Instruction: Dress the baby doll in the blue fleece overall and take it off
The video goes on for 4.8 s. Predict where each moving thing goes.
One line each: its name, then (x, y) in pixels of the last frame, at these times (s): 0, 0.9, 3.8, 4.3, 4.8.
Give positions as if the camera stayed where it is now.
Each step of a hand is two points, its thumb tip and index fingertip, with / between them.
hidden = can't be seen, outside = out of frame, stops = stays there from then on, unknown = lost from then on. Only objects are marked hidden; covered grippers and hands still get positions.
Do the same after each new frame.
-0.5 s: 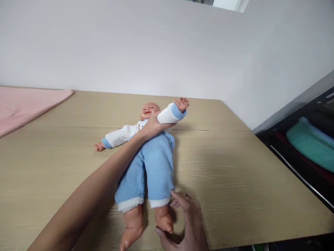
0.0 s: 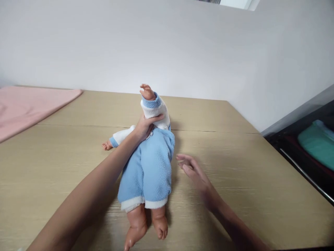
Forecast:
baby doll in white top: (156, 128) (132, 117) hidden hidden (139, 117)
blue fleece overall: (149, 162) (130, 152) (118, 150) (118, 149) (131, 153)
left hand: (165, 116)/(162, 110) (122, 102)/(140, 105) unknown
right hand: (183, 163)/(178, 157) (134, 128)/(141, 127) (153, 138)/(153, 136) (146, 145)/(147, 142) (150, 145)/(150, 136)

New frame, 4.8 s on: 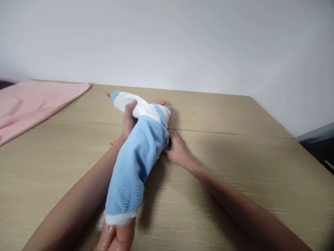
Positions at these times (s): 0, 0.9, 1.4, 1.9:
baby doll in white top: (149, 116) (171, 134) (170, 142) (178, 144)
blue fleece overall: (140, 155) (162, 174) (172, 175) (169, 176)
left hand: (138, 98)/(148, 102) (185, 114)/(180, 109) (210, 141)/(207, 127) (187, 136)/(188, 126)
right hand: (161, 147)/(161, 137) (211, 150)/(198, 147) (213, 152)/(218, 132) (226, 140)/(223, 135)

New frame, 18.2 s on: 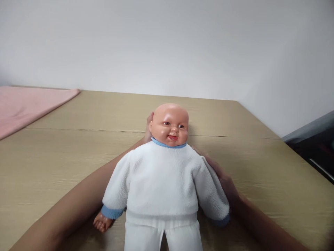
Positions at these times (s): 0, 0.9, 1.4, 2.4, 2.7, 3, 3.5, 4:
baby doll in white top: (162, 192) (162, 167) stops
left hand: (153, 107)/(174, 110) (155, 109)/(167, 111) (156, 107)/(170, 114) (158, 109)/(170, 117) (157, 109)/(171, 119) stops
right hand: (206, 153)/(190, 145) (197, 157)/(193, 143) stops

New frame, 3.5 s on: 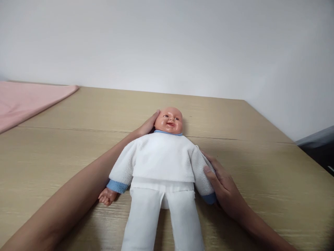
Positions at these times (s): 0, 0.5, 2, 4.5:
baby doll in white top: (164, 173) (164, 173) (160, 147) (160, 147)
left hand: (161, 109)/(174, 120) (162, 109)/(174, 120) outside outside
right hand: (204, 166)/(197, 151) (204, 166)/(197, 151) outside outside

